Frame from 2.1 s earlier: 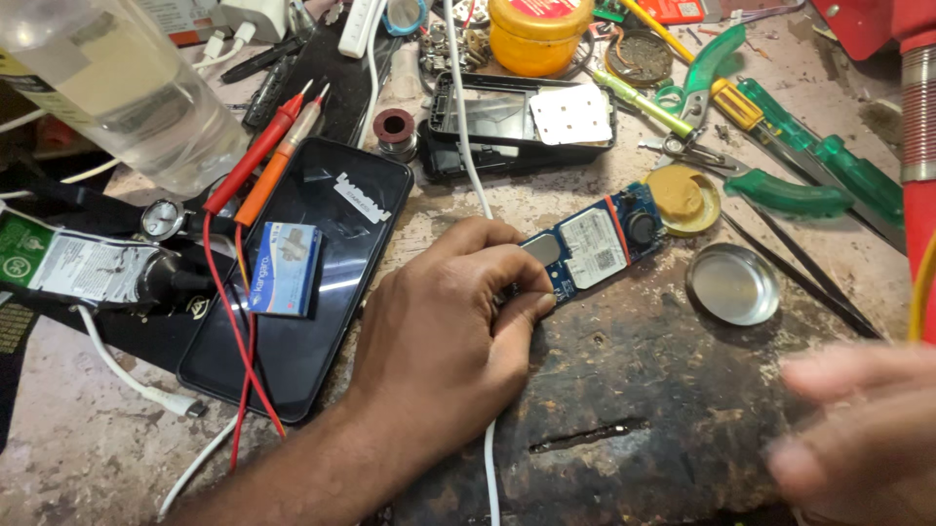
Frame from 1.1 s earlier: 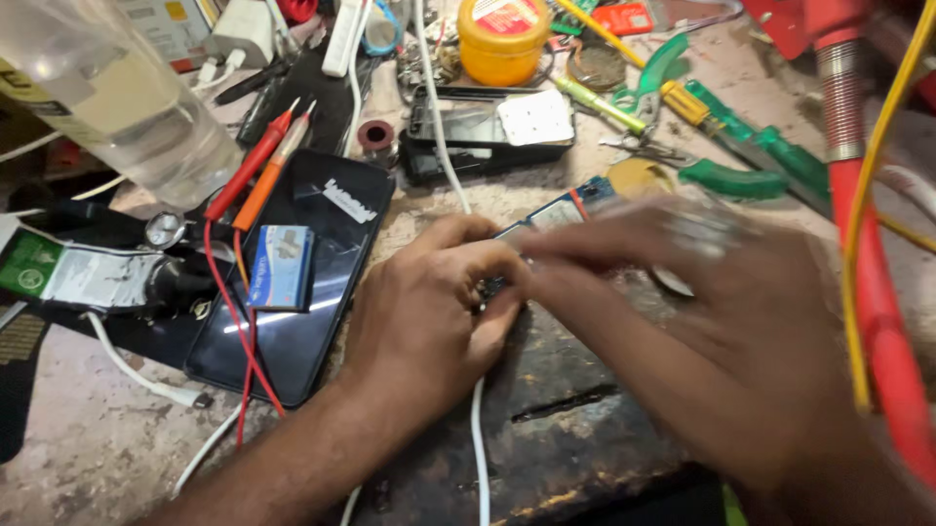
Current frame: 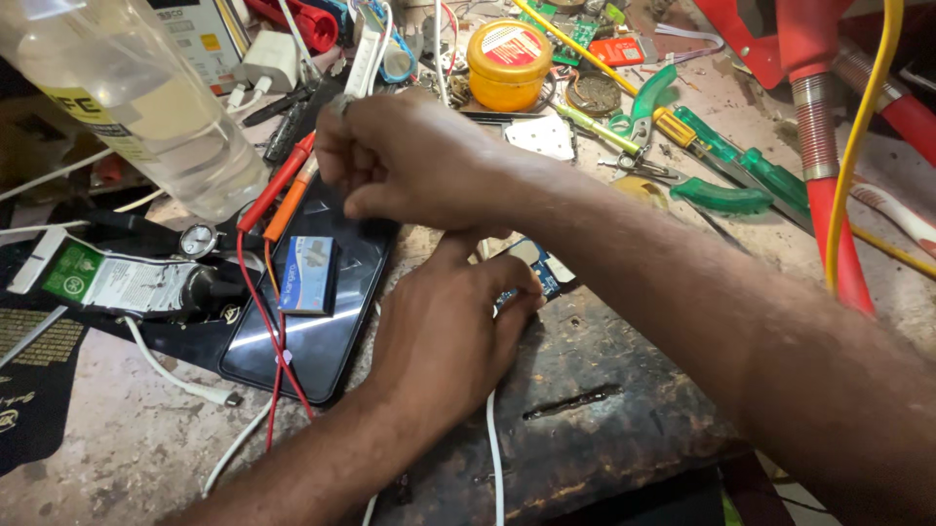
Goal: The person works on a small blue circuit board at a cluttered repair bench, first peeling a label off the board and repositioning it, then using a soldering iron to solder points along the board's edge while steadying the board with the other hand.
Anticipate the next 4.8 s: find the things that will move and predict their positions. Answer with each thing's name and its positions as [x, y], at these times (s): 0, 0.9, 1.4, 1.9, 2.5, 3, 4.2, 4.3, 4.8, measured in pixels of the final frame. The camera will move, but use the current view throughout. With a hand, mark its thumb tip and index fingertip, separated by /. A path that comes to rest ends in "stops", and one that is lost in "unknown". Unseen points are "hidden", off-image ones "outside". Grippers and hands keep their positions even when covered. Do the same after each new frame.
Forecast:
small blue circuit board: [538, 267] [555, 249] stops
left hand: [523, 304]/[527, 293] [561, 316]/[555, 325] [551, 317]/[554, 325] [551, 316]/[552, 325] [521, 281]/[512, 272] [560, 305]/[550, 297] [515, 295]/[508, 297] [510, 306]/[507, 298] [520, 316]/[512, 302]
right hand: [364, 214]/[352, 169] [614, 329]/[607, 300] [607, 331]/[602, 299] [603, 331]/[598, 299] [638, 306]/[636, 282] [577, 313]/[580, 276] [586, 288]/[548, 214] [580, 289]/[543, 209] [583, 298]/[563, 225]

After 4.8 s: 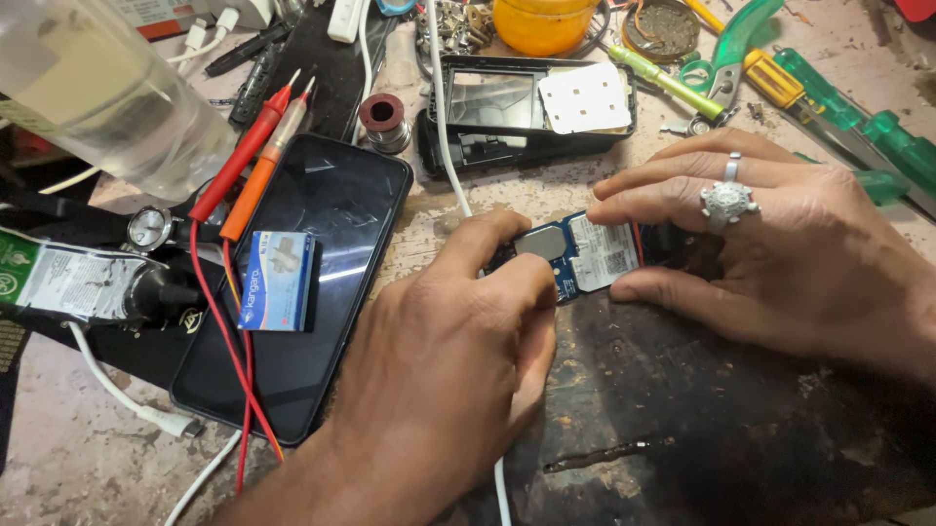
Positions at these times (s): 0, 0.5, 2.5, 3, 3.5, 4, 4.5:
yellow-handled soldering iron: hidden hidden hidden hidden [934, 251] [893, 338] [868, 315]
left hand: [546, 320]/[537, 301] [545, 317]/[527, 305] [543, 303]/[525, 299] [543, 306]/[524, 305] [544, 308]/[525, 304] [548, 307]/[527, 311] [535, 295]/[522, 299]
right hand: [625, 298]/[606, 209] [626, 302]/[607, 219] outside unknown

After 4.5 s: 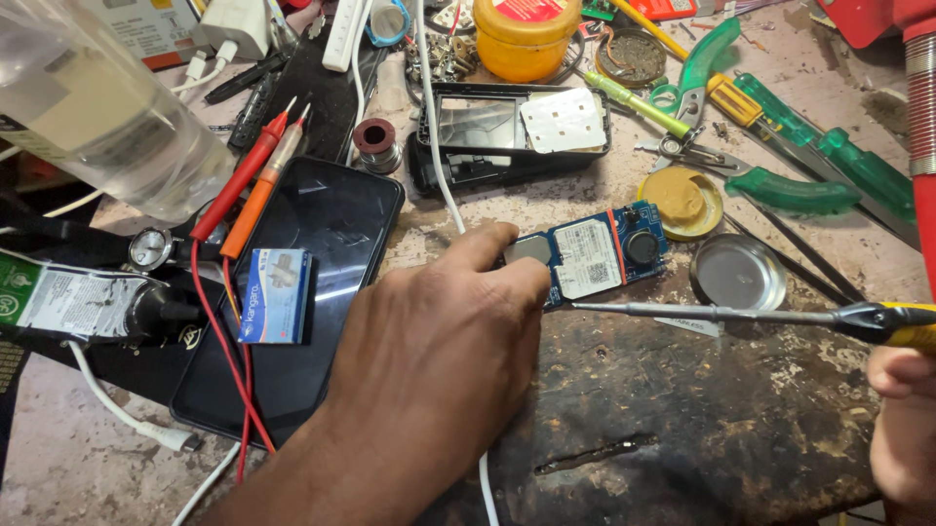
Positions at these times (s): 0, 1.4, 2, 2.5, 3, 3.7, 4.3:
yellow-handled soldering iron: [845, 320] outside outside [865, 325] [833, 311] [822, 305] [834, 300]
right hand: outside/[907, 365] outside outside outside/[919, 377] [901, 359]/[876, 348] outside/[898, 339] outside/[904, 330]

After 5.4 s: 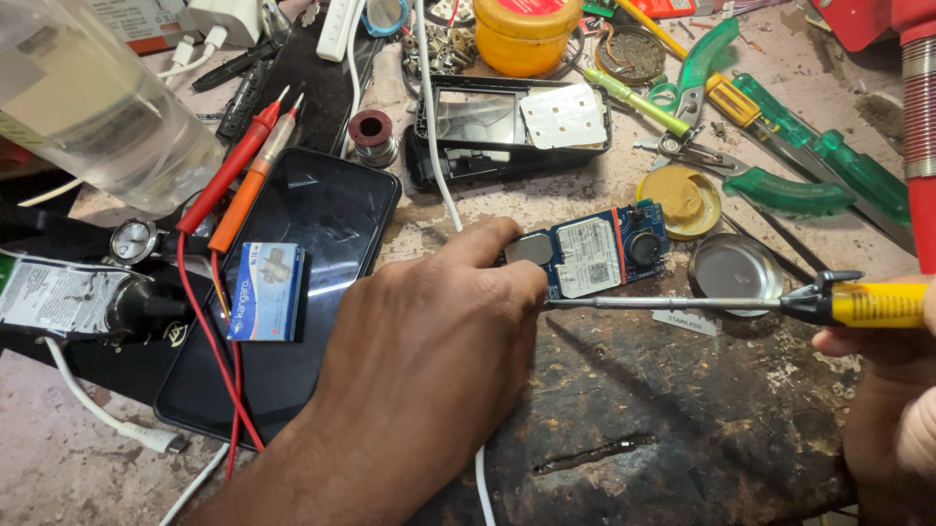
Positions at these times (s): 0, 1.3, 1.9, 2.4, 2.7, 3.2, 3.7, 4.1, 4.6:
right hand: outside/[880, 326] [932, 330]/[882, 321] outside/[875, 329] [900, 305]/[856, 301] [914, 306]/[863, 302] [931, 302]/[873, 302] [922, 304]/[869, 310] [934, 318]/[887, 311] [933, 318]/[885, 308]

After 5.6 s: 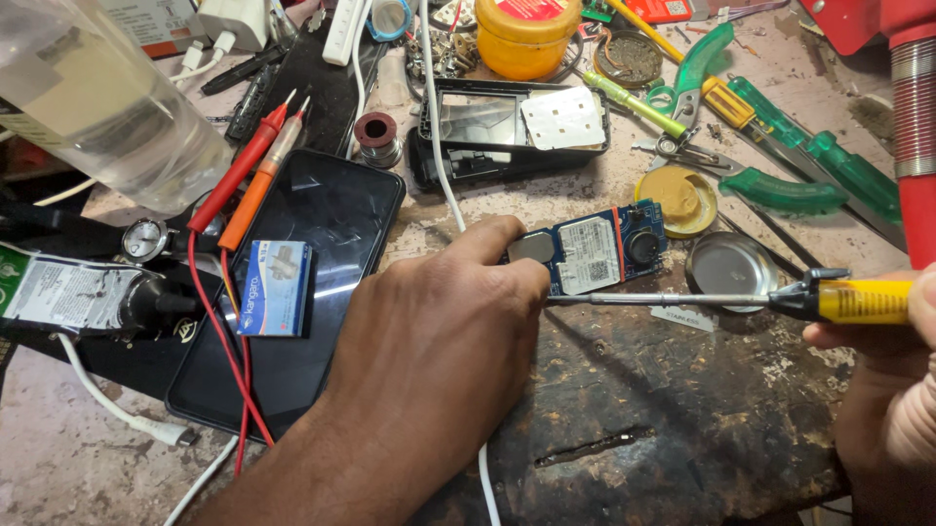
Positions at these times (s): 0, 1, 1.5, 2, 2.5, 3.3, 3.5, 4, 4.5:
yellow-handled soldering iron: [788, 300] [788, 301] [787, 301] [790, 301] [796, 300] [822, 295] [824, 294] [835, 295] [837, 293]
left hand: [519, 307]/[503, 317] [518, 306]/[505, 316] [520, 305]/[507, 317] [520, 305]/[507, 313] [526, 300]/[514, 305] [520, 305]/[509, 306] [513, 315]/[505, 315] [506, 327]/[515, 314] [520, 317]/[505, 300]
right hand: [932, 312]/[888, 312] [931, 315]/[881, 315] [930, 312]/[892, 308] [931, 306]/[886, 302] [935, 317]/[888, 304] outside/[891, 320] outside/[895, 324] outside/[908, 328] outside/[898, 332]

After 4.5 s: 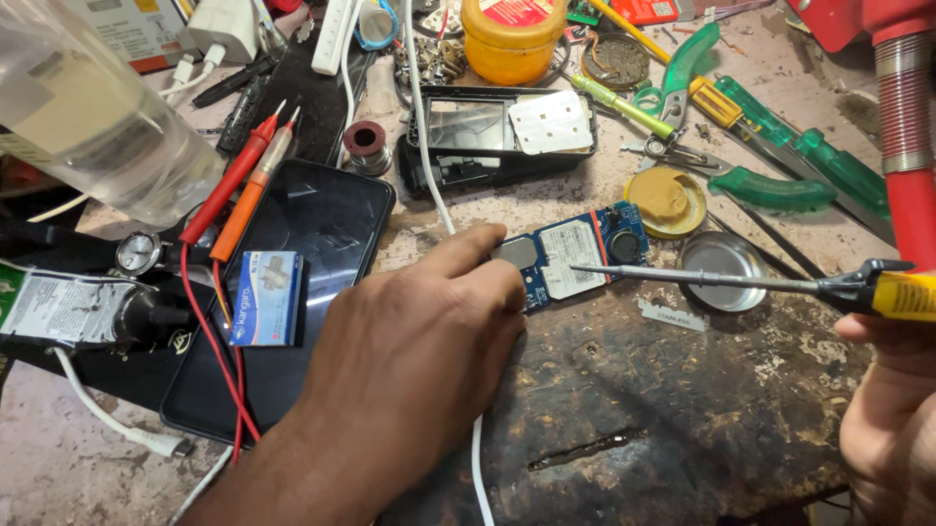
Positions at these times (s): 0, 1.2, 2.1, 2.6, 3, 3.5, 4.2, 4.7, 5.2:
half razor blade: [671, 316] [671, 316] [671, 316] [655, 305] [617, 371] hidden hidden hidden hidden
yellow-handled soldering iron: [835, 288] outside outside hidden hidden hidden hidden hidden hidden
small white plastic piece with round hole: hidden hidden hidden [501, 348] [494, 405] [453, 406] [500, 428] [474, 399] [365, 208]
left hand: [515, 320]/[499, 303] [563, 340]/[509, 222] [495, 327]/[550, 179] [493, 375]/[523, 236] [475, 446]/[543, 293] [426, 440]/[530, 306] [474, 452]/[529, 277] [456, 439]/[512, 268] [367, 230]/[361, 129]
right hand: outside/[897, 325] outside outside [633, 399]/[675, 296] [636, 421]/[642, 360] [640, 409]/[643, 381] [558, 346]/[541, 326] [548, 349]/[534, 334] [579, 343]/[571, 318]

